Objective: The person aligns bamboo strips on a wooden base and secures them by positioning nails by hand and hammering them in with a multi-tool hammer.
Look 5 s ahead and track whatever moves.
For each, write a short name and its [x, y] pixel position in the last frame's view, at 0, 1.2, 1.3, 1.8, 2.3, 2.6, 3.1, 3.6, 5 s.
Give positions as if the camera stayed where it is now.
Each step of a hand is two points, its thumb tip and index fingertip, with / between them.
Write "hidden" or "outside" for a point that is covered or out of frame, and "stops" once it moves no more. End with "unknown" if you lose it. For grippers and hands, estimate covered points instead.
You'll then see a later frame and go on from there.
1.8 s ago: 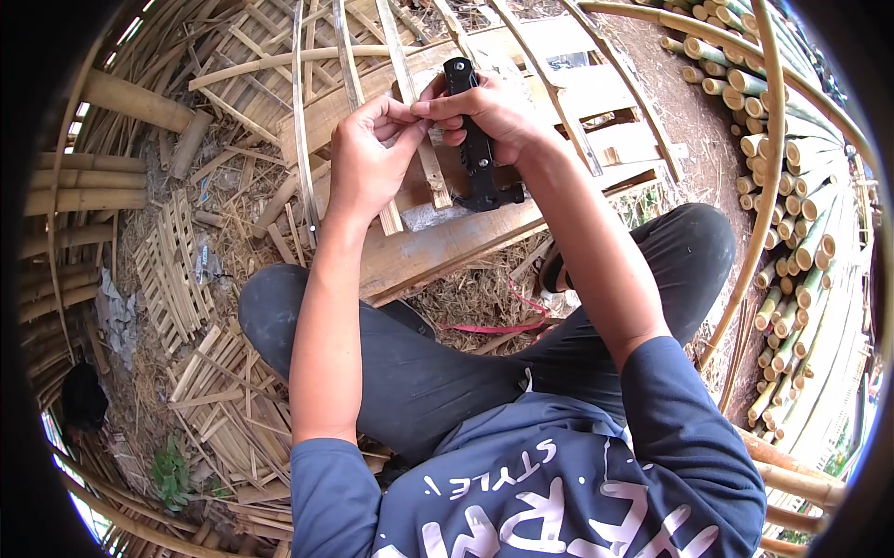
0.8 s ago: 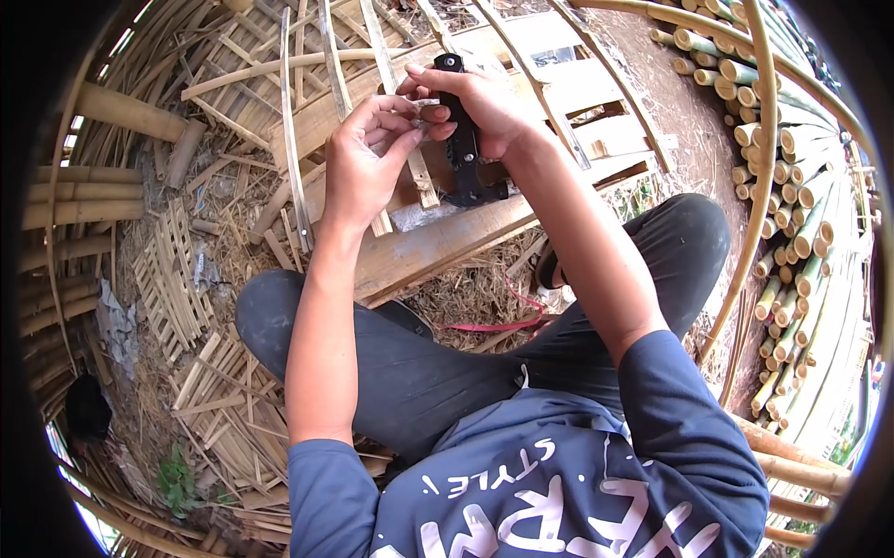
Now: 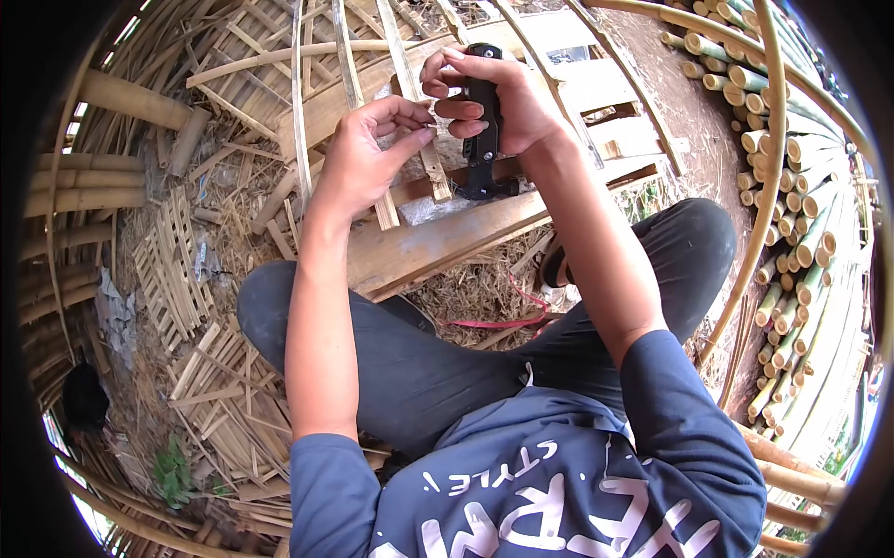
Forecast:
black multi-tool hammer: [482, 128] [513, 193] [516, 194] [557, 163] [543, 134] [528, 142] [533, 158] [517, 144] [479, 146]
left hand: [430, 134]/[431, 119] [430, 127]/[427, 120] [430, 127]/[427, 120] [431, 126]/[426, 119] [433, 127]/[430, 121] [434, 137]/[429, 132] [436, 137]/[432, 134] [432, 138]/[428, 137] [432, 141]/[434, 133]
right hand: [450, 55]/[433, 78] [489, 201]/[496, 177] [507, 198]/[498, 177] [491, 204]/[497, 136] [486, 189]/[484, 122] [478, 184]/[496, 129] [482, 192]/[468, 137] [451, 200]/[466, 139] [446, 204]/[432, 120]

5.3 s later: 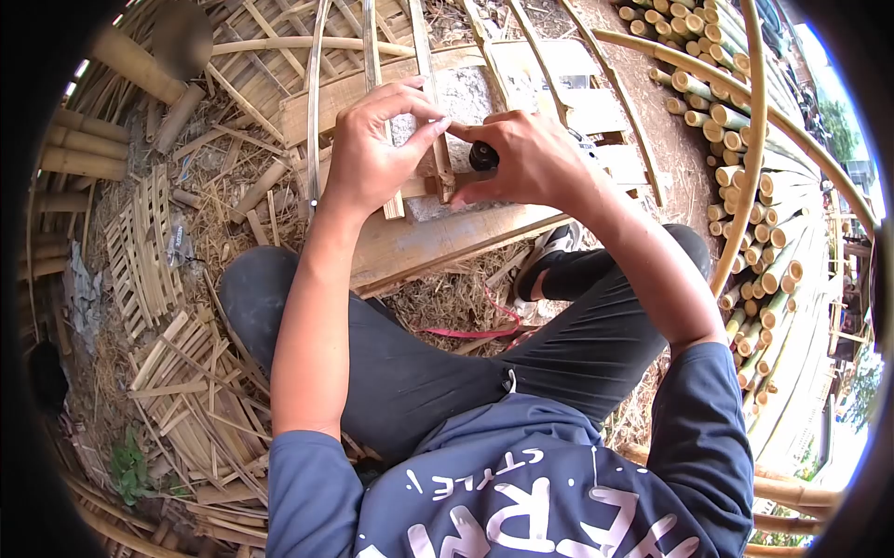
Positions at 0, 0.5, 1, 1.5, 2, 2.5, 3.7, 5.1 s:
small metal nail: [448, 120] [460, 164] [452, 160] [451, 160] [454, 162] [451, 164] hidden hidden
left hand: [438, 123]/[439, 117] [451, 167]/[449, 154] [446, 161]/[440, 154] [440, 162]/[441, 157] [444, 163]/[442, 156] [446, 163]/[440, 160] [467, 182]/[455, 138] [455, 198]/[434, 106]

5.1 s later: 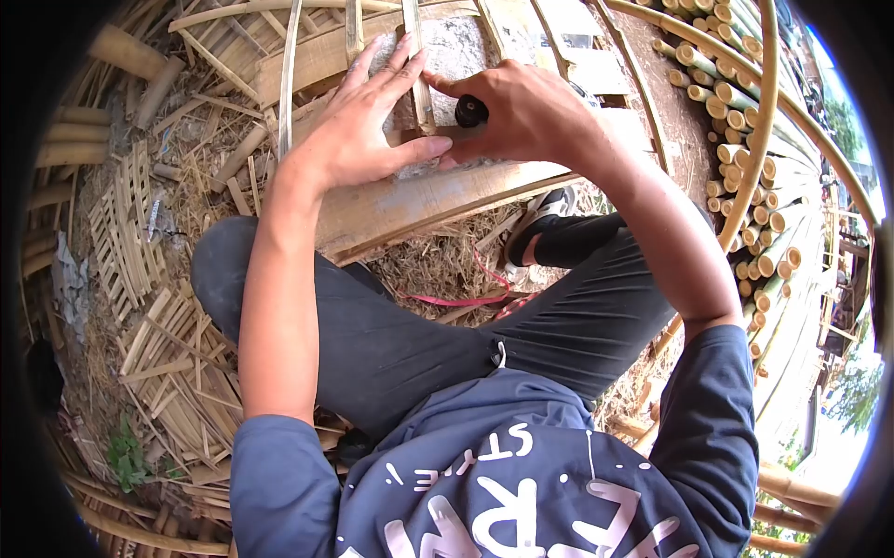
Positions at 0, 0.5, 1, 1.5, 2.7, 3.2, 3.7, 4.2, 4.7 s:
black multi-tool hammer: [476, 112] [479, 111] [610, 92] [637, 280] [658, 295] [639, 248] [633, 250] [636, 251] [596, 251]
right hand: [450, 155]/[432, 79] [464, 153]/[432, 78] [549, 36]/outside [674, 233]/[651, 208] [699, 314]/[683, 298] [634, 277]/[619, 277] [637, 272]/[611, 266] [630, 277]/[614, 240] [607, 243]/[579, 233]

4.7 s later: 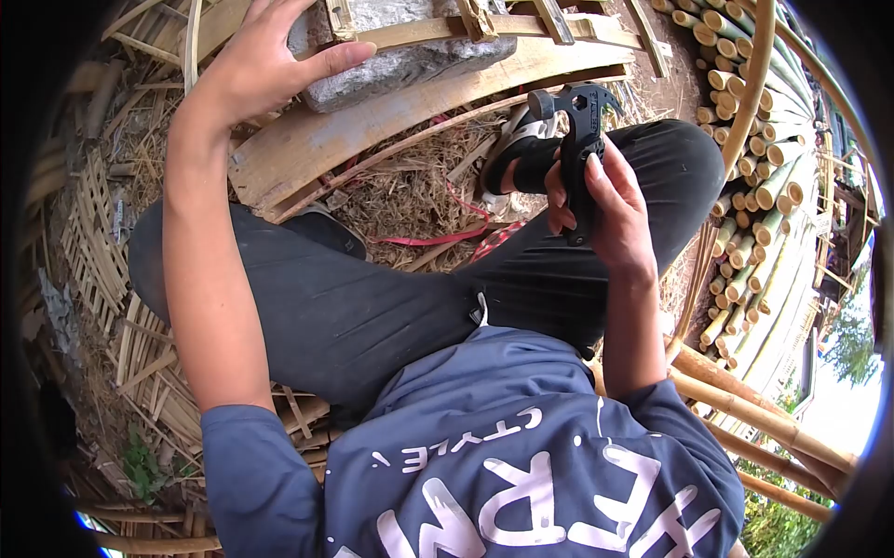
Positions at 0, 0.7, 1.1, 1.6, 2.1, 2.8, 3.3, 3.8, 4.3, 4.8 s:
black multi-tool hammer: [581, 160] [544, 158] [572, 163] [761, 236] [708, 182] [721, 202] [670, 173] [665, 164] [684, 180] [694, 181]
right hand: [595, 149]/[558, 141] [521, 172]/[519, 151] [578, 155]/[553, 155] [792, 240]/[765, 222] [733, 175]/[710, 167] [734, 184]/[715, 204] [692, 160]/[666, 157] [697, 159]/[656, 142] [706, 174]/[675, 152] [716, 174]/[690, 166]

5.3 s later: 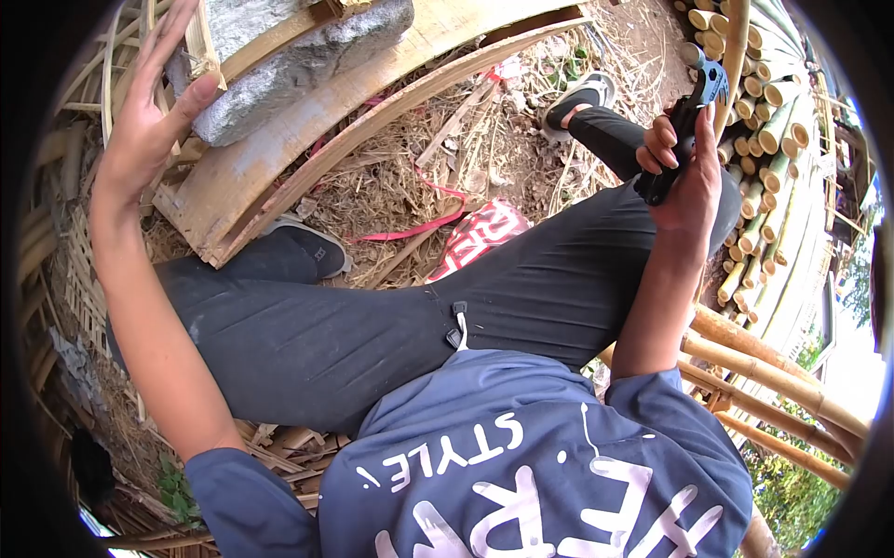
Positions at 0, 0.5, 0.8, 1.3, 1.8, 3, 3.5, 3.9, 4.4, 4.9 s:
black multi-tool hammer: [683, 128] [687, 130] [688, 132] [681, 127] [673, 118] [668, 118] [665, 118] [662, 114] [649, 98] [626, 59]
right hand: [713, 114]/[672, 109] [717, 117]/[678, 112] [718, 117]/[678, 112] [707, 108]/[676, 112] [697, 100]/[666, 100] [693, 100]/[663, 98] [688, 96]/[660, 99] [682, 92]/[655, 97] [662, 96]/[628, 66] [631, 66]/[611, 31]

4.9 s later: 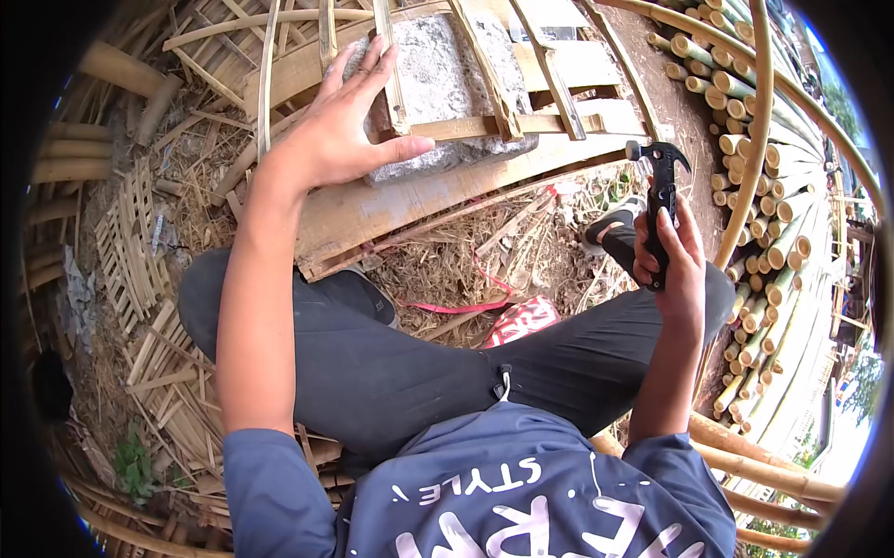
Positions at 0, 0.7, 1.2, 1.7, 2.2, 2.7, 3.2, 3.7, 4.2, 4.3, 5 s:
black multi-tool hammer: [661, 206] [442, 81] [464, 64] [454, 116] [464, 39] [443, 72] [454, 64] [473, 40] [493, 24] [456, 73] [465, 67]
right hand: [663, 213]/[655, 184] [474, 121]/[425, 40] [482, 100]/[454, 19] [482, 149]/[445, 94] [477, 63]/[462, 3] [461, 87]/[423, 48] [469, 62]/[451, 36] [484, 56]/[464, 22] [491, 24]/outside [472, 86]/[449, 56] [479, 74]/[455, 48]

